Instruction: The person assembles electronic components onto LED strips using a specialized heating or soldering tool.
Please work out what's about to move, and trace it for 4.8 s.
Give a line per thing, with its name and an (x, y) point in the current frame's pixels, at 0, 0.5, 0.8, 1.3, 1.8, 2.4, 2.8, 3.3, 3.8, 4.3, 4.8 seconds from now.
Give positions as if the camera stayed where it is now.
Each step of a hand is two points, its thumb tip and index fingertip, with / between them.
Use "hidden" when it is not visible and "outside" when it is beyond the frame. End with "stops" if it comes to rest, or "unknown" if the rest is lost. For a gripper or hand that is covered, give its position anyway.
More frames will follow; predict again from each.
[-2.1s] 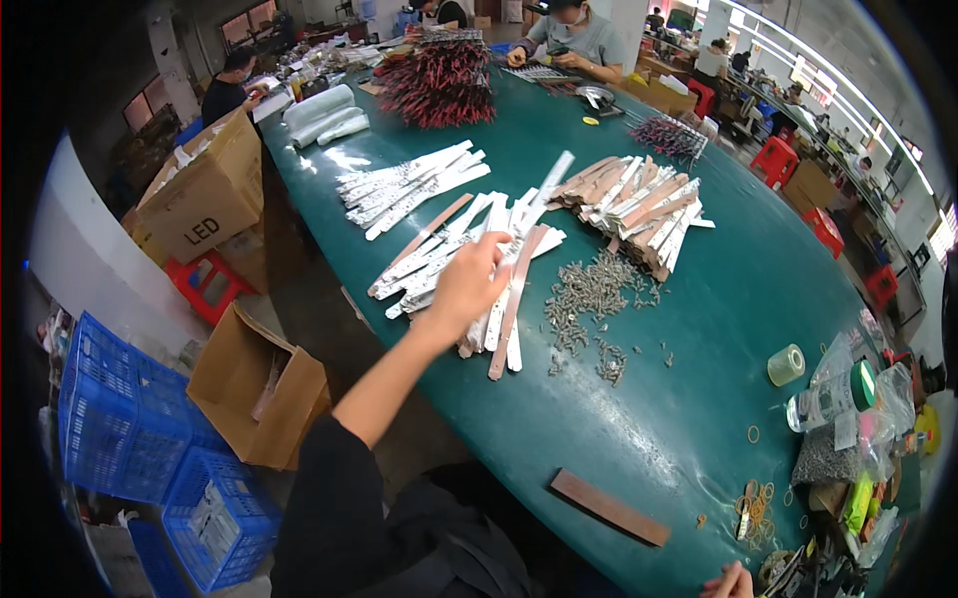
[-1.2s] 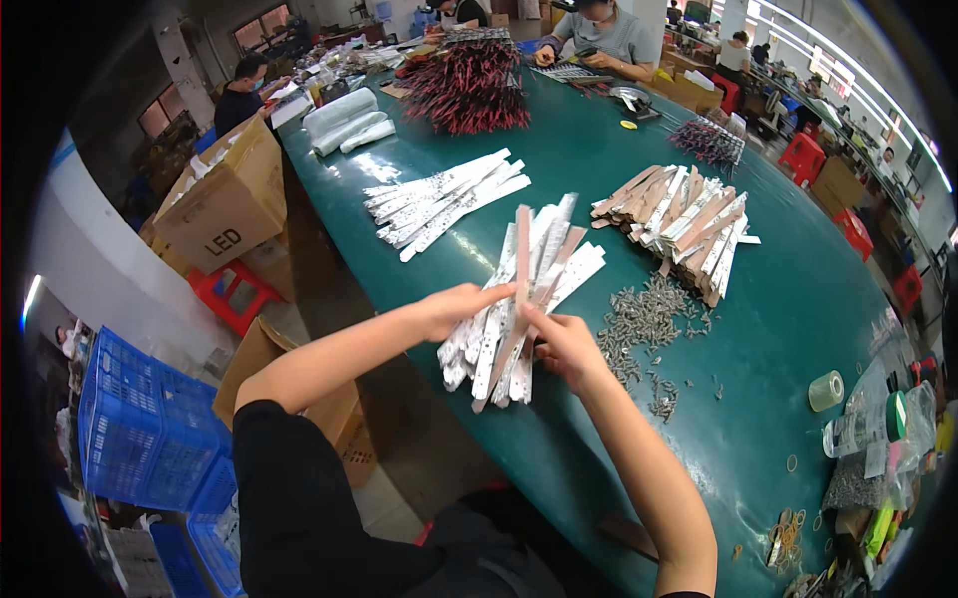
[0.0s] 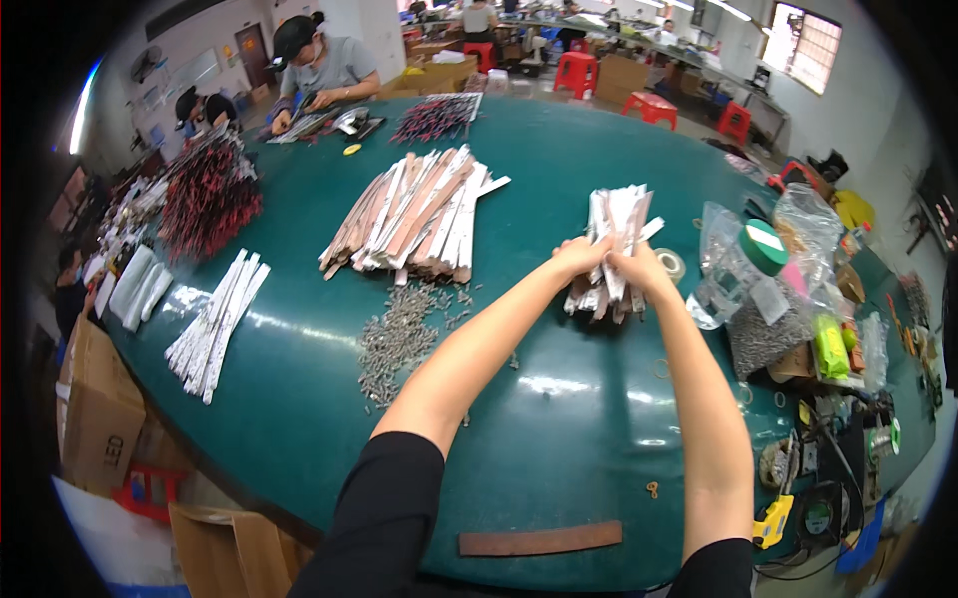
bundle of white and copper LED strips: (407, 212) (436, 210) (425, 165) (483, 260) (581, 379) (573, 391) (551, 314) (649, 462) (659, 457) (651, 445) (649, 444)
yellow soldering gun: (775, 519) (775, 519) (775, 519) (775, 519) (775, 519) (775, 519) (775, 519) (773, 534) (777, 528) (790, 540) outside
white LED strip: hidden hidden hidden hidden hidden hidden hidden hidden (614, 456) (614, 456) (596, 500)
left hand: (609, 241)/(593, 251) (443, 227)/(424, 207) (429, 181)/(409, 173) (499, 273)/(523, 253) (595, 417)/(609, 386) (571, 415)/(600, 380) (555, 400)/(565, 339) (620, 425)/(661, 437) (640, 457)/(669, 451) (683, 438)/(689, 432) (621, 487)/(627, 478)
right hand: (607, 256)/(613, 244) (618, 329)/(630, 286) (662, 390)/(669, 342) (596, 375)/(593, 343) (602, 451)/(607, 445) (572, 529)/(589, 523) (718, 462)/(723, 457) (755, 541)/(742, 555) (753, 522)/(751, 550) (778, 550)/(772, 545) outside/(815, 582)

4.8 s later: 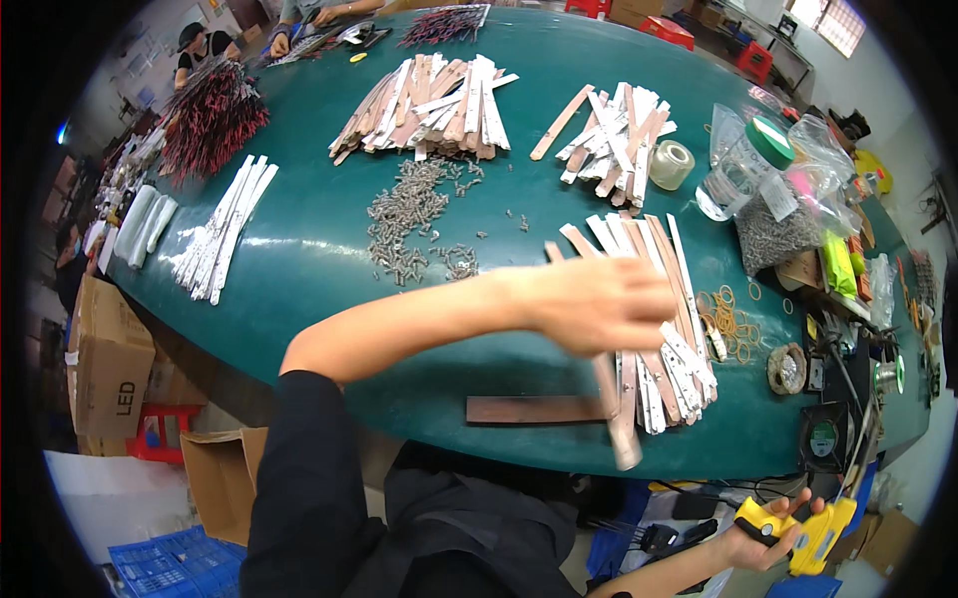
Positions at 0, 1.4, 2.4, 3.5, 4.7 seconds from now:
yellow soldering gun: (820, 531) (712, 454) (597, 375) (633, 413) (613, 439)
white LED strip: (600, 359) (529, 361) (521, 359) (532, 370) (532, 368)
left hand: (626, 346)/(632, 334) (552, 230)/(560, 221) (505, 338)/(511, 332) (506, 357)/(517, 351) (510, 362)/(512, 350)
right hand: (798, 522)/(822, 501) (697, 496)/(734, 409) (593, 428)/(597, 365) (627, 472)/(626, 407) (590, 494)/(605, 433)

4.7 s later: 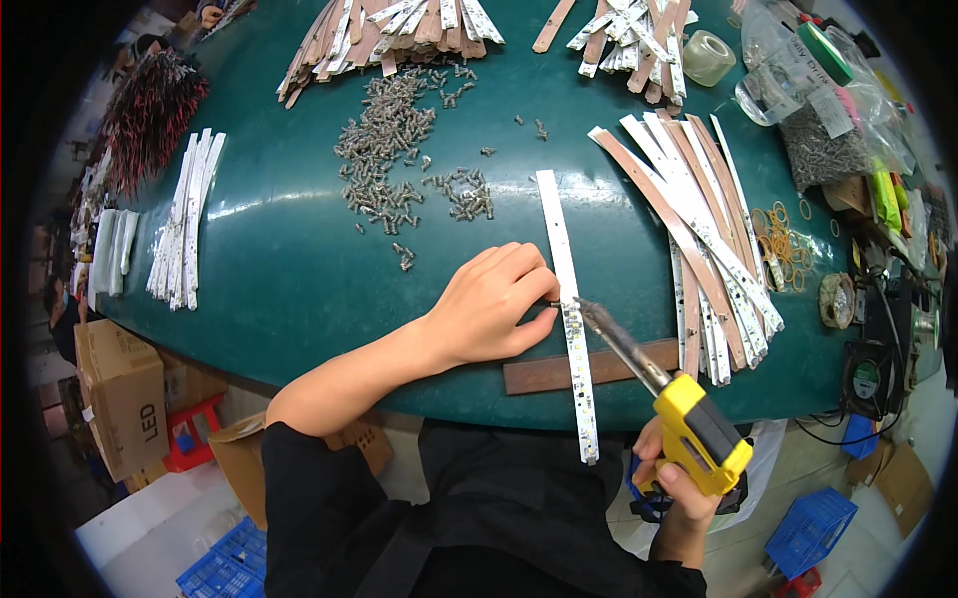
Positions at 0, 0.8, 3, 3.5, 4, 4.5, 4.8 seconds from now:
yellow soldering gun: (695, 431) (798, 345) (694, 379) (694, 381) (694, 378) (722, 414) (696, 405)
white LED strip: (572, 314) (575, 317) (268, 253) stops
white LED strip: (711, 221) (709, 220) (568, 299) stops
small capacitor: (554, 303) (570, 291) (259, 240) stops
left hand: (544, 309)/(547, 297) (558, 406)/(585, 407) (550, 294)/(550, 287) (548, 293)/(552, 284) (548, 298)/(557, 291) (543, 296)/(547, 275) (547, 294)/(549, 279)
right hand: (656, 472)/(668, 394) (784, 345)/(837, 302) (680, 402)/(670, 345) (678, 404)/(665, 358) (677, 405)/(665, 355) (687, 447)/(706, 363) (656, 440)/(683, 353)

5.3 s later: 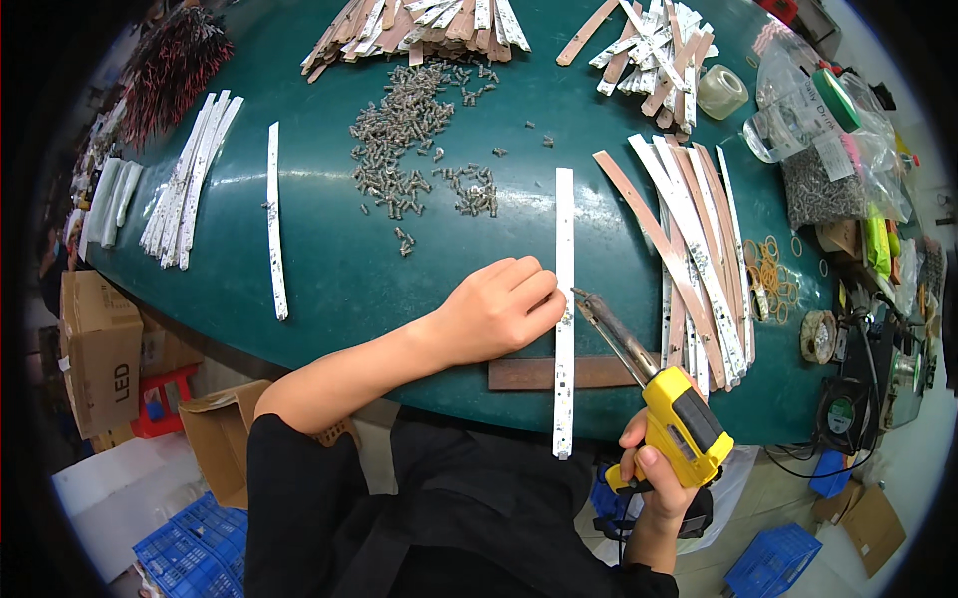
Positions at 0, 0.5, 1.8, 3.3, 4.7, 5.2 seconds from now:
yellow soldering gun: (683, 423) (678, 424) (669, 420) (738, 392) (693, 444) (753, 448)
white LED strip: (564, 311) (569, 311) hidden (568, 308) (275, 203) (275, 203)
white LED strip: (698, 251) (698, 251) (698, 251) (699, 246) (625, 304) (593, 291)
right hand: (641, 452)/(673, 372) (636, 451)/(672, 370) (626, 448)/(663, 369) (723, 393)/(778, 358) (635, 439)/(723, 404) (718, 439)/(767, 413)

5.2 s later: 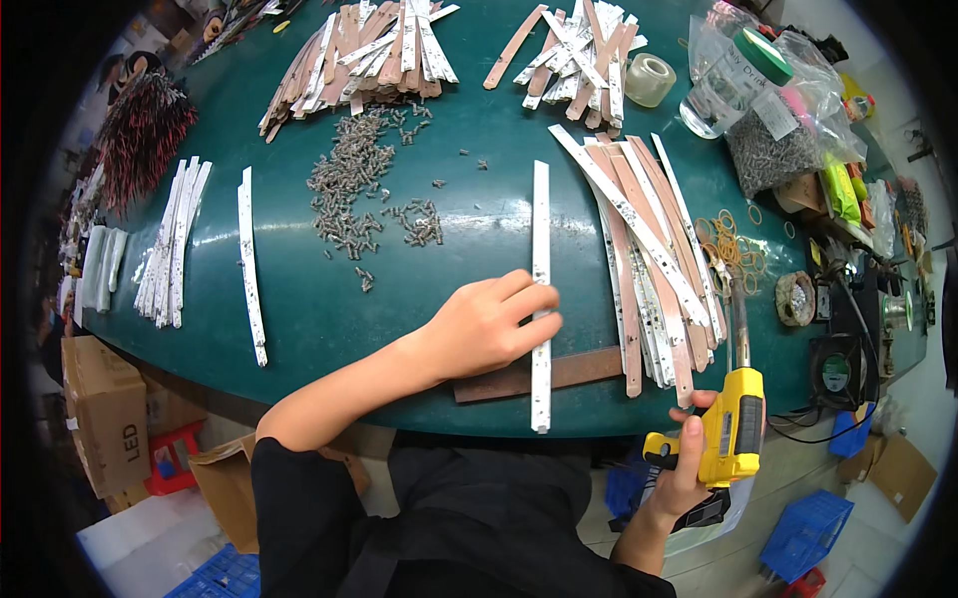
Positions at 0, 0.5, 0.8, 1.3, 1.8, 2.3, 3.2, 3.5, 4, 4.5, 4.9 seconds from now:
yellow soldering gun: (733, 423) (746, 429) (755, 432) (714, 421) (656, 371) (632, 352) (630, 350) (630, 351) (635, 355) (674, 394) (638, 353)
white LED strip: (540, 296) (522, 298) (520, 301) (507, 307) (507, 307) (509, 302) (510, 303) (509, 303) (513, 307) (522, 323) (524, 333)
left hand: (532, 327)/(549, 319) (502, 346)/(536, 320) (494, 348)/(539, 316) (463, 158)/(466, 144) (492, 282)/(493, 274) (486, 292)/(488, 278) (491, 291)/(494, 280) (486, 298)/(494, 286) (487, 301)/(501, 288) (496, 310)/(500, 299) (504, 326)/(507, 317)
right hand: (694, 420)/(742, 385) (708, 427)/(760, 391) (717, 457)/(728, 406) (679, 462)/(683, 380) (641, 413)/(622, 348) (608, 380)/(607, 318) (609, 376)/(595, 331) (606, 377)/(598, 325) (612, 390)/(603, 327) (639, 436)/(625, 378) (616, 387)/(595, 341)

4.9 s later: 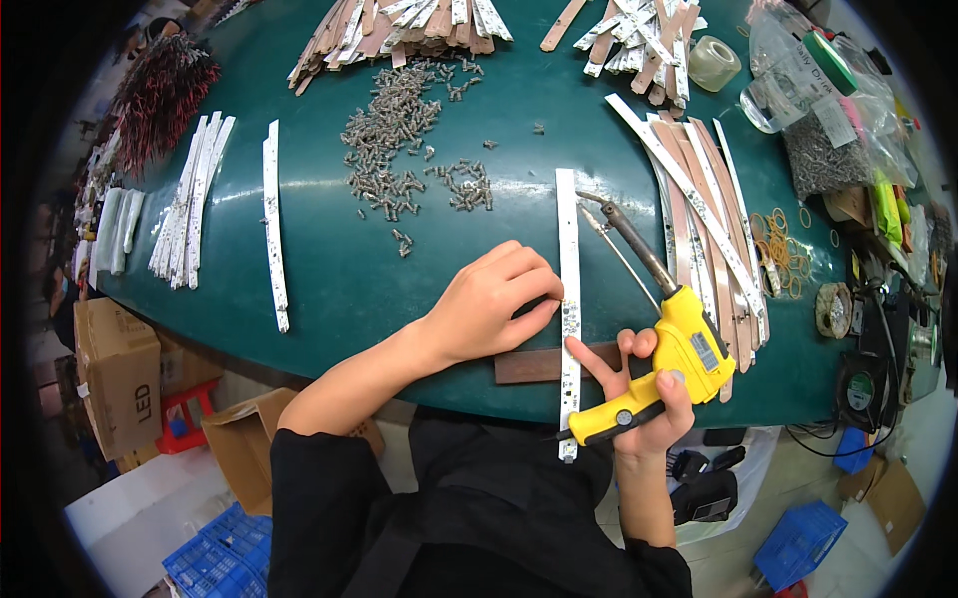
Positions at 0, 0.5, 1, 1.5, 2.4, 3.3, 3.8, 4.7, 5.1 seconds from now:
yellow soldering gun: (690, 348) (689, 354) (706, 416) (701, 412) (793, 430) (706, 400) (773, 421) (735, 393) (685, 403)
white LED strip: (698, 199) (698, 199) (698, 199) (698, 199) (698, 199) (698, 199) (698, 199) (663, 237) (633, 267)
right hand: (664, 381)/(646, 329) (663, 387)/(643, 336) (664, 449)/(696, 367) (656, 446)/(687, 365) (751, 451)/(796, 372) (671, 431)/(689, 349) (731, 441)/(772, 358) (714, 384)/(778, 343) (658, 406)/(724, 365)

